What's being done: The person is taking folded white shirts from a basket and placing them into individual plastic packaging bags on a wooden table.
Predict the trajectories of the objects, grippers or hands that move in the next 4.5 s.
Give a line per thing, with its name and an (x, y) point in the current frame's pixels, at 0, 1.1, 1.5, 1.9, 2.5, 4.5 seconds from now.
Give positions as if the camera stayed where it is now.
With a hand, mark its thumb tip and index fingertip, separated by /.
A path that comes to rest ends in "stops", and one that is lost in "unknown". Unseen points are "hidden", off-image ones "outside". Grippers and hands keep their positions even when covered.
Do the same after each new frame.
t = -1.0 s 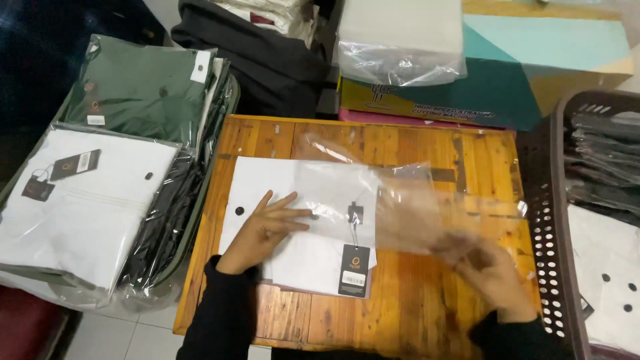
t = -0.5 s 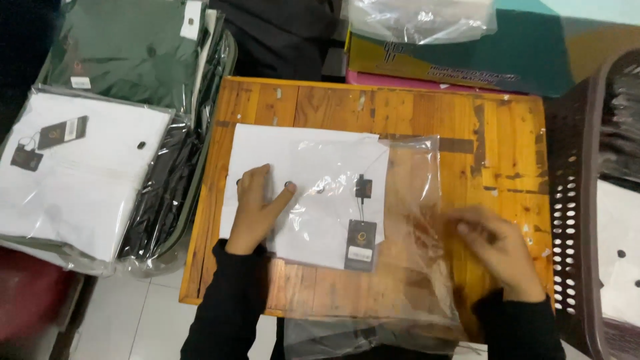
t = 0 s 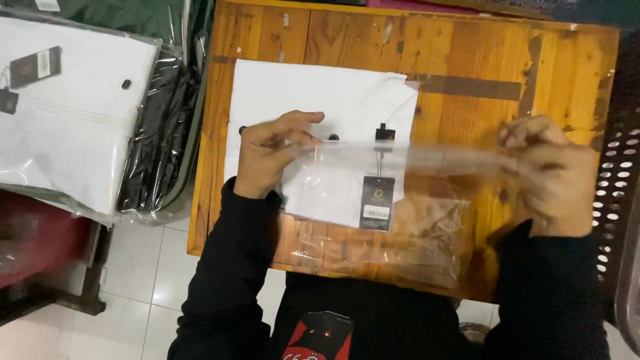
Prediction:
clear plastic bag: (390, 200) (384, 195) (385, 197) (386, 198) (381, 189) (216, 219)
left hand: (316, 151)/(309, 136) (345, 224)/(339, 192) (360, 245)/(369, 244) (353, 262)/(355, 262) (343, 250)/(335, 209) (186, 260)/(187, 231)
right hand: (490, 168)/(502, 171) (416, 240)/(394, 219) (419, 233)/(371, 221) (421, 227)/(369, 213) (405, 287)/(407, 238) (299, 242)/(321, 172)

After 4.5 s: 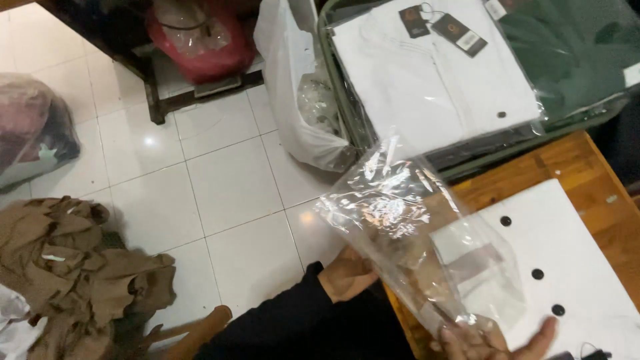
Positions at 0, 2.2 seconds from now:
right hand: (445, 328)/(556, 328) (470, 330)/(481, 313)

